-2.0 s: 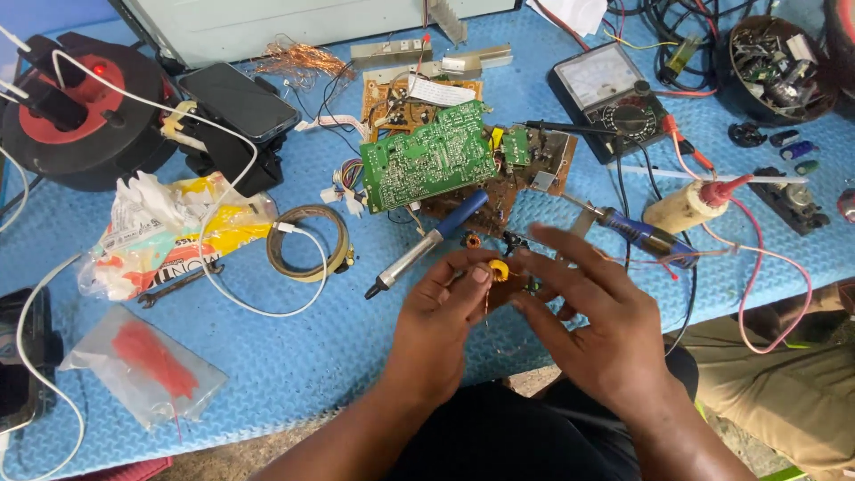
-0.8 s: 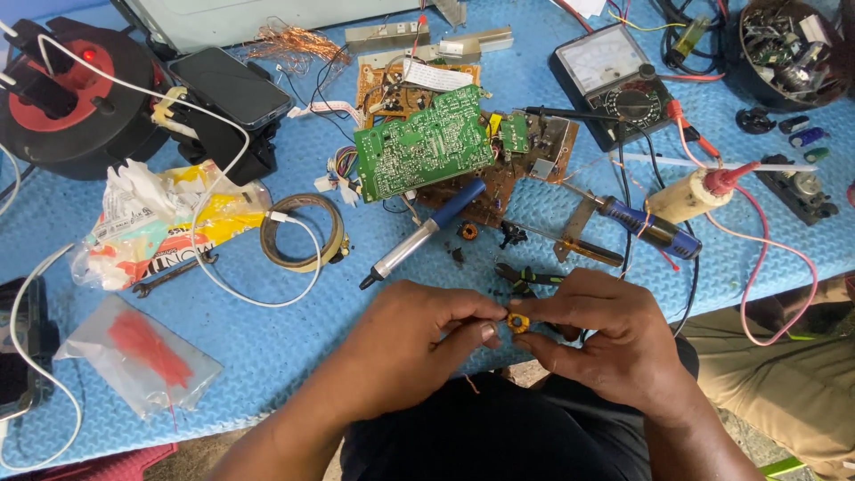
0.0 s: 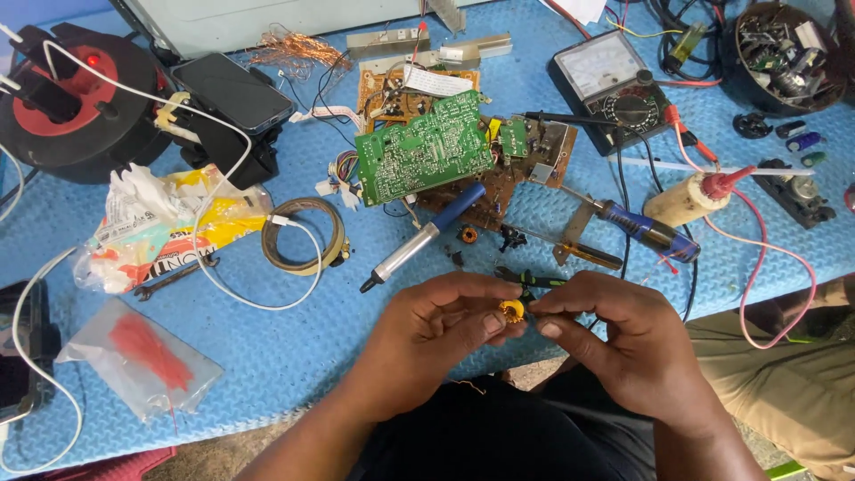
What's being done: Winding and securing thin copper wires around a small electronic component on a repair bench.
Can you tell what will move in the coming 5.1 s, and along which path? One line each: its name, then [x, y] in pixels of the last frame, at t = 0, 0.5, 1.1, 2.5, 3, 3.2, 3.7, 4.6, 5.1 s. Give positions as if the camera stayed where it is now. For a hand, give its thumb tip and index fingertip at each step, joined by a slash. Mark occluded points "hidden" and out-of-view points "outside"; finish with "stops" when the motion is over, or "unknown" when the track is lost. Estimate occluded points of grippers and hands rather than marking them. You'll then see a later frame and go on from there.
small yellow toroid coil: [512, 311] [526, 337] [524, 318] [513, 302] [506, 305] [504, 306] [454, 264] [468, 279] [467, 282]
green and black cutting pliers: [533, 281] [533, 281] [533, 281] [533, 281] [533, 281] [533, 281] [533, 281] [520, 311] [514, 304]
thin copper wire strand: [470, 383] [472, 392] [486, 383] [469, 367] [474, 323] [476, 304] [481, 252] hidden hidden
left hand: [500, 321]/[516, 293] [509, 338]/[533, 321] [512, 324]/[528, 297] [524, 321]/[517, 299] [515, 325]/[509, 299] [516, 327]/[509, 304] [464, 283]/[458, 256] [469, 286]/[467, 275] [467, 291]/[456, 291]
right hand: [546, 328]/[536, 307] [535, 325]/[531, 321] [540, 315]/[522, 313] [532, 322]/[528, 305] [531, 323]/[514, 314] [531, 328]/[515, 319] [576, 300]/[582, 276] [525, 314]/[519, 281] [522, 314]/[508, 279]

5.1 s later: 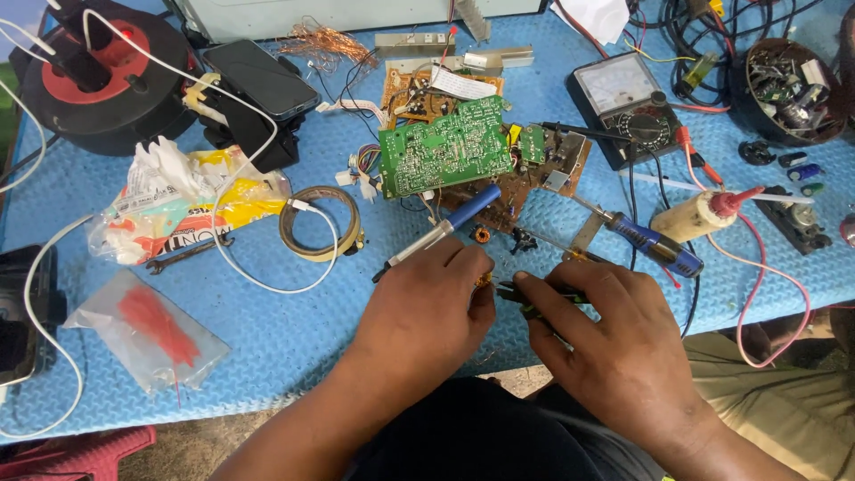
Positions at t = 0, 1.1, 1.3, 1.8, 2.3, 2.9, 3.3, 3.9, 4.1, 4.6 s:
small yellow toroid coil: [482, 279] [507, 282] [467, 266] [490, 273] [511, 276] hidden hidden hidden hidden [465, 240]
green and black cutting pliers: [537, 298] [558, 310] [588, 296] [556, 297] [546, 287] [536, 277] stops
thin copper wire strand: hidden hidden hidden hidden [532, 292] [507, 265] [492, 249] [483, 299] [478, 298] [476, 368]
left hand: [481, 289]/[471, 287] [515, 300]/[509, 274] [475, 282]/[473, 258] [489, 280]/[478, 283] [508, 291]/[511, 269] [496, 287]/[505, 266] [491, 281]/[505, 263] [481, 250]/[478, 268] [478, 252]/[473, 269] [450, 234]/[460, 254]
right hand: [534, 314]/[524, 278] [535, 331]/[547, 285] [563, 308]/[572, 268] [523, 299]/[532, 266] [548, 302]/[540, 309] [513, 323]/[513, 299] [510, 300]/[499, 276] [510, 315]/[492, 309] [515, 347]/[509, 320] [547, 420]/[533, 423]

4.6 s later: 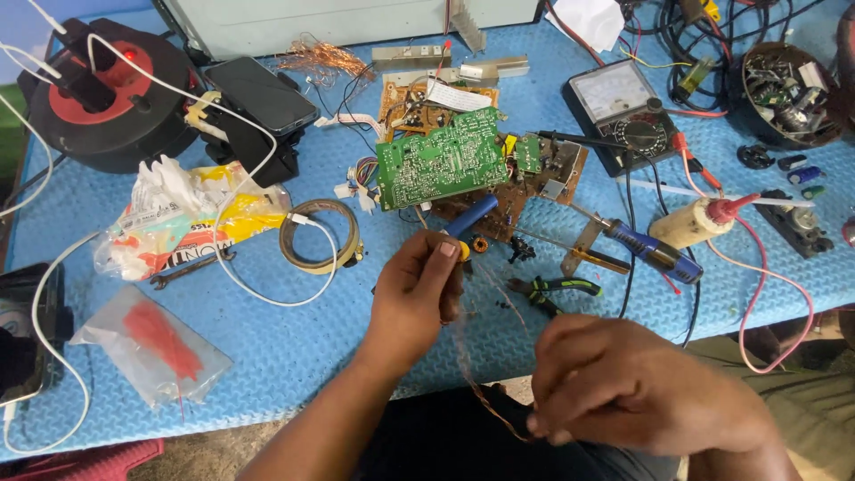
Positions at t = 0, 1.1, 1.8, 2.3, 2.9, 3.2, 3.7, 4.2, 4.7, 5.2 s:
small yellow toroid coil: [462, 251] [508, 303] [522, 314] [512, 310] [510, 301] [519, 301] [525, 308] [515, 289] [487, 265] [478, 256]
thin copper wire strand: [474, 381] [561, 385] [541, 410] [536, 390] [542, 404] [529, 400] [521, 406] [526, 369] [531, 328] [542, 349]
left hand: [448, 246]/[458, 265] [494, 287]/[507, 316] [515, 298]/[519, 322] [503, 293]/[513, 320] [498, 286]/[507, 309] [509, 286]/[511, 315] [516, 294]/[524, 317] [511, 299]/[504, 299] [478, 271]/[473, 270] [462, 252]/[472, 265]
right hand: [544, 435]/[530, 437] [544, 305]/[532, 300] [537, 315]/[535, 310] [545, 304]/[538, 295] [553, 302]/[542, 300] [538, 309]/[529, 295] [543, 312]/[537, 305] [509, 332]/[524, 315] [504, 356]/[482, 334] outside/[493, 444]

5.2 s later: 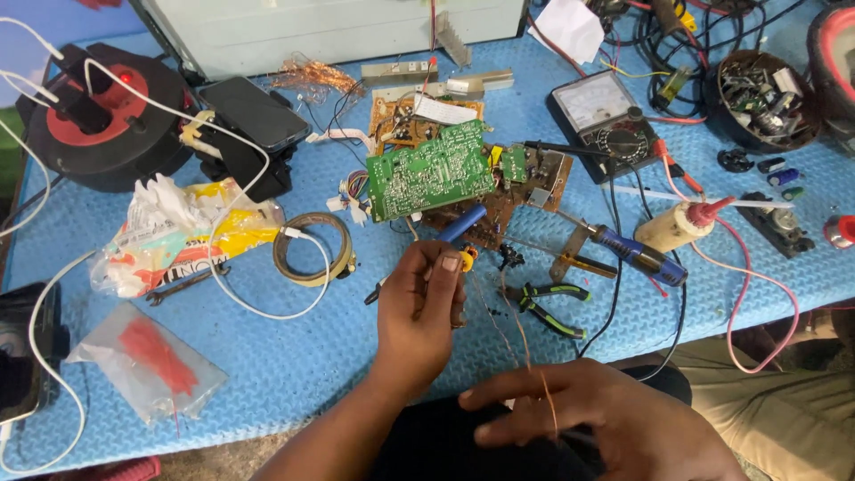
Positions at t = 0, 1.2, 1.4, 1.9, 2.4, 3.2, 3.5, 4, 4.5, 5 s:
small yellow toroid coil: [465, 262] [511, 316] [501, 305] [498, 295] [500, 302] [510, 313] [501, 309] [504, 317] [502, 303] [505, 292]
thin copper wire strand: [526, 350] [533, 380] [539, 390] [514, 431] [506, 422] [496, 371] [539, 314] [542, 313] [486, 347] [483, 349]
left hand: [449, 259]/[460, 271] [504, 299]/[505, 322] [491, 290]/[497, 314] [488, 282]/[495, 306] [489, 287]/[496, 310] [501, 298]/[505, 322] [492, 293]/[497, 318] [496, 301]/[501, 325] [492, 294]/[498, 312] [499, 298]/[496, 284]
right hand: outside/[480, 444] [526, 319]/[522, 312] [533, 317]/[532, 298] [521, 340]/[512, 330] [518, 334]/[514, 300] [527, 320]/[522, 303] [530, 322]/[529, 318] [553, 322]/[536, 322] [516, 318]/[503, 300] [512, 329]/[528, 302]

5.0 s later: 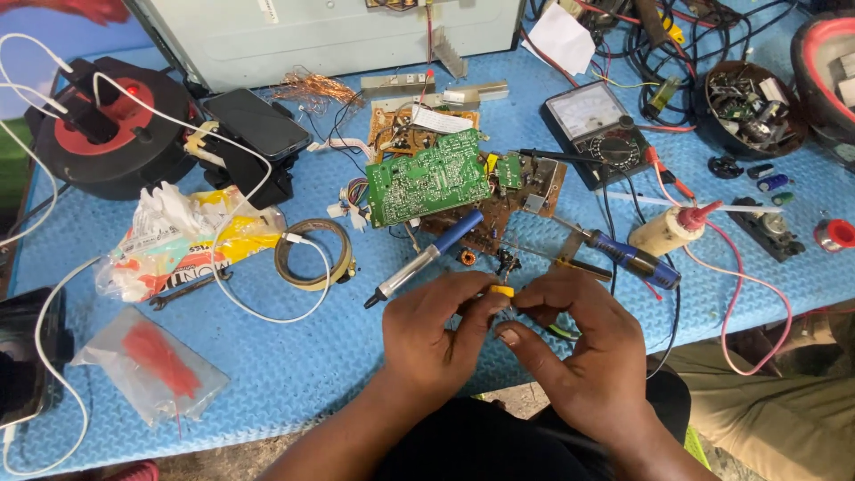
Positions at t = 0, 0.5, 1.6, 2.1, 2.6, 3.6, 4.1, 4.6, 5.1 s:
small yellow toroid coil: [501, 291] [469, 313] hidden [482, 283] [465, 271] [448, 266] [470, 381] [459, 383] [483, 337]
thin copper wire strand: [480, 347] [476, 349] hidden [481, 337] [443, 358] [498, 393] [476, 432] [462, 426] [500, 388]
left hand: [495, 297]/[492, 283] [459, 265]/[472, 278] [487, 306]/[533, 280] [480, 297]/[497, 271] [468, 280]/[481, 251] [454, 278]/[440, 258] [473, 294]/[483, 273] [463, 400]/[458, 390] [491, 370]/[479, 313]
right hand: [508, 327]/[523, 301] [509, 381]/[490, 374] [514, 334]/[512, 327] [490, 403]/[490, 374] [491, 423]/[478, 419] [527, 428]/[543, 442] [531, 337]/[518, 310] [479, 423]/[482, 390] [505, 361]/[510, 336]

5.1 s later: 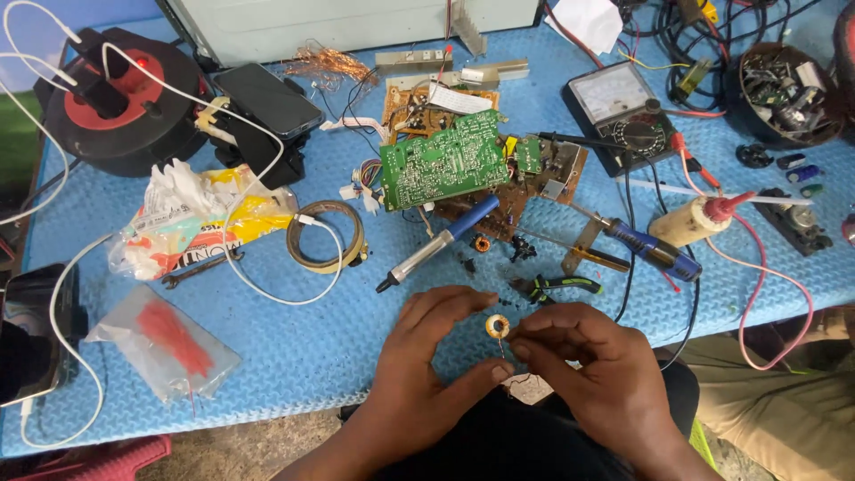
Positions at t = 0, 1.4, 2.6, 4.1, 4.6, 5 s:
small yellow toroid coil: [497, 326] [497, 296] [499, 287] [465, 267] [482, 269] [515, 293]
thin copper wire strand: [514, 378] [496, 468] [604, 339] [600, 433] [651, 431] [651, 431]
left hand: [507, 361]/[496, 302] [499, 303]/[500, 304] [494, 301]/[501, 288] [452, 270]/[466, 263] [461, 269]/[483, 262] [502, 291]/[512, 288]
right hand: [519, 351]/[525, 326] [588, 353]/[536, 327] [569, 335]/[551, 308] [690, 371]/[699, 318] [675, 393]/[686, 314] [525, 336]/[531, 289]

